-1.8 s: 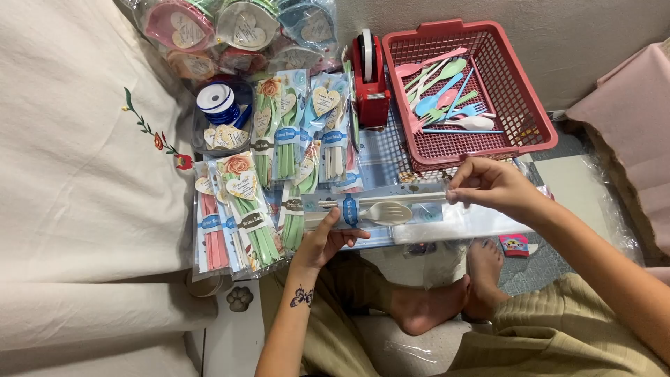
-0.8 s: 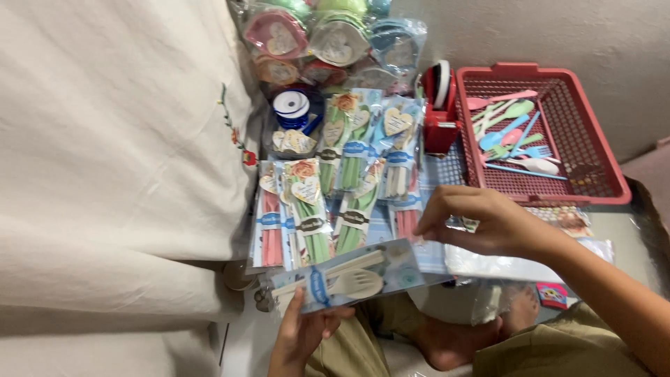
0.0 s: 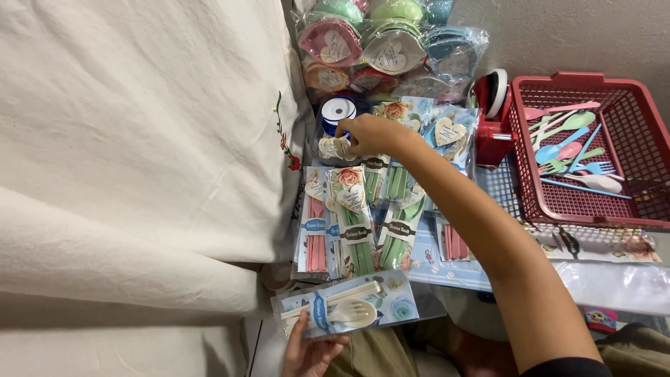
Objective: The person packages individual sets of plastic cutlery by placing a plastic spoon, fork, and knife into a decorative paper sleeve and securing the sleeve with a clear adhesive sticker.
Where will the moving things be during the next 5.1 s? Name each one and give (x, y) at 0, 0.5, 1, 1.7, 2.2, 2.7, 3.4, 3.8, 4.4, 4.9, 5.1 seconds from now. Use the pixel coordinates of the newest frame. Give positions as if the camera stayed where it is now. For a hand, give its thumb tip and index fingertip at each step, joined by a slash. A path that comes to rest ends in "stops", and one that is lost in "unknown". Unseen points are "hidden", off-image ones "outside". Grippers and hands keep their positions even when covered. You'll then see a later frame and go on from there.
white cutlery packet with blue card: (345, 308) (396, 272) (468, 229) (465, 237) (473, 244) (469, 238) (473, 238) (481, 239) (555, 301) (501, 354) (497, 346)
heart-shaped paper tag: hidden (493, 207) (607, 225) (570, 243) (547, 260) (534, 244) (533, 243) (518, 246) (608, 299) (515, 345) (506, 343)
left hand: (304, 311)/(332, 305) (350, 273)/(380, 261) (448, 223)/(457, 210) (454, 234)/(447, 206) (460, 243)/(457, 218) (452, 242)/(464, 250) (457, 240)/(464, 246) (470, 238)/(480, 238) (459, 331)/(486, 289) (519, 349)/(523, 323) (519, 347)/(519, 322)
right hand: (349, 152)/(339, 137) (507, 208)/(503, 205) (626, 241)/(614, 199) (588, 259)/(583, 230) (562, 264)/(559, 265) (591, 234)/(552, 236) (615, 249)/(555, 245) (606, 251)/(541, 248) outside/(624, 286) (570, 347)/(551, 342) (587, 343)/(569, 320)

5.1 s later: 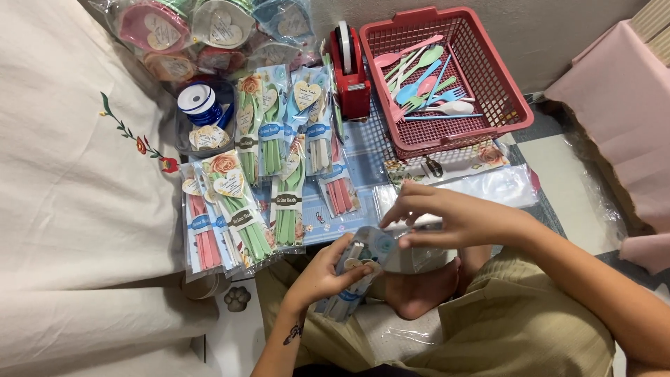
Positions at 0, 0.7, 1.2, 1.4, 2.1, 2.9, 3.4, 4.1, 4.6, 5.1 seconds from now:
white cutlery packet with blue card: (354, 274) (398, 181) (395, 169) (395, 176) (384, 182) (383, 183) (374, 173) (371, 167) stops
heart-shaped paper tag: (361, 269) (398, 181) (398, 165) (395, 174) hidden hidden hidden hidden hidden hidden
left hand: (371, 269)/(371, 247) (413, 184)/(405, 153) (408, 165)/(404, 116) (411, 175)/(410, 138) (386, 186)/(389, 167) (373, 195)/(370, 199) (361, 203)/(363, 208) (358, 201)/(360, 205) (356, 204)/(351, 203) (356, 204)/(370, 192)
right hand: (399, 245)/(389, 231) (409, 196)/(418, 159) (448, 160)/(460, 116) (437, 153)/(445, 123) (415, 179)/(423, 176) (406, 191)/(413, 189) (389, 206)/(397, 207) (386, 203)/(389, 206) (389, 206)/(393, 196) (391, 205)/(381, 194)

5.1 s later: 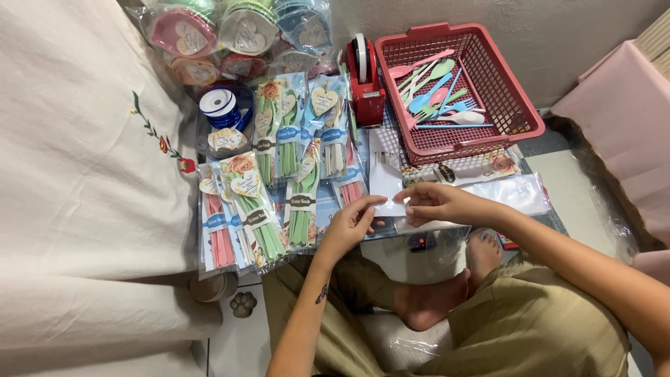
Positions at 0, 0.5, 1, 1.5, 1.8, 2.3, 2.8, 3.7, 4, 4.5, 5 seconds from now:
piece of clear tape: hidden hidden hidden hidden hidden hidden (362, 90) (365, 100) (364, 104) (386, 116) (405, 179)
right hand: (409, 211)/(398, 200) (386, 132)/(381, 115) (374, 108)/(368, 69) (374, 92)/(359, 74) (375, 77)/(365, 62) (370, 81)/(368, 74) (365, 90)/(364, 83) (370, 110)/(369, 105) (373, 122)/(370, 116) (402, 129)/(388, 115) (420, 186)/(416, 178)

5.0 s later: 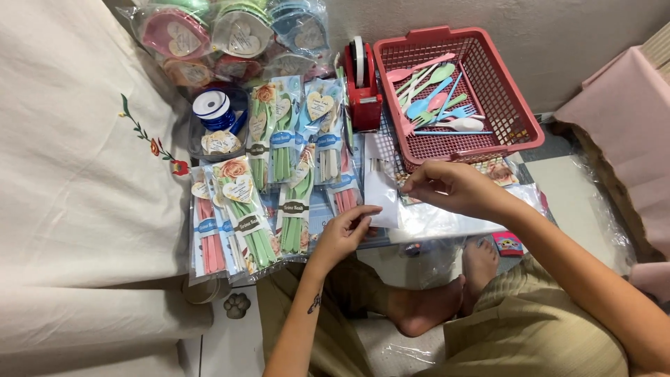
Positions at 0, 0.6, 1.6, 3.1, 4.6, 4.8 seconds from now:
white cutlery packet with blue card: (380, 180) (380, 181) (380, 181) (417, 264) (306, 120) (305, 123)
piece of clear tape: (399, 188) (390, 170) (376, 193) hidden hidden hidden
left hand: (369, 217)/(381, 206) (368, 215)/(379, 205) (363, 216)/(369, 196) (379, 336)/(404, 314) (294, 286)/(297, 254) (294, 284)/(298, 255)
right hand: (414, 196)/(409, 188) (423, 194)/(397, 166) (413, 210)/(379, 191) (392, 216)/(365, 182) (313, 164)/(313, 123) (310, 173)/(313, 125)

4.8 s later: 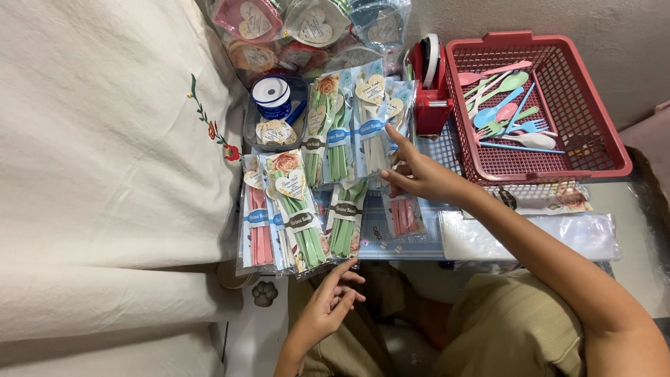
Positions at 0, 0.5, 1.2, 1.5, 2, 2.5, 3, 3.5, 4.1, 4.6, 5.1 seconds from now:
empty clear plastic sleeve: hidden hidden hidden (508, 235) (546, 232) (462, 309) (433, 238) (435, 238) (444, 246) (435, 230) (436, 230)
left hand: (354, 291)/(357, 259) (355, 292)/(361, 266) (417, 260)/(430, 251) (425, 239)/(436, 229) (423, 247)/(447, 261) (422, 279)/(433, 228) (411, 233)/(386, 180) (386, 222)/(378, 200) (432, 251)/(440, 247) (444, 251)/(440, 249) (444, 253)/(441, 250)
right hand: (383, 177)/(389, 125) (411, 182)/(400, 129) (510, 289)/(499, 264) (467, 239)/(471, 227) (514, 210)/(507, 204) (479, 336)/(470, 329) (448, 241)/(444, 234) (455, 246)/(441, 221) (462, 244)/(452, 204) (545, 229)/(546, 210) (532, 222)/(522, 213)

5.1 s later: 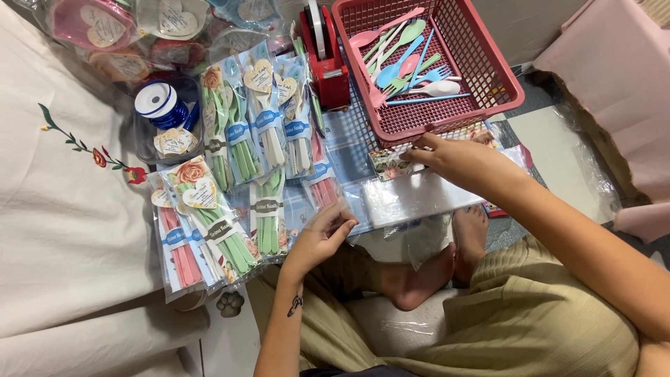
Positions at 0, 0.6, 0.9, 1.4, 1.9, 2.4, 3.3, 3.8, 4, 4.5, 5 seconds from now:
right hand: (436, 172)/(426, 166) (436, 173)/(428, 164) (435, 173)/(428, 162) (427, 174)/(413, 169) (429, 176)/(413, 166) (435, 165)/(419, 161) (444, 155)/(431, 155) (437, 158)/(424, 153) (438, 162)/(423, 153) (444, 167)/(441, 164) (455, 180)/(444, 166)

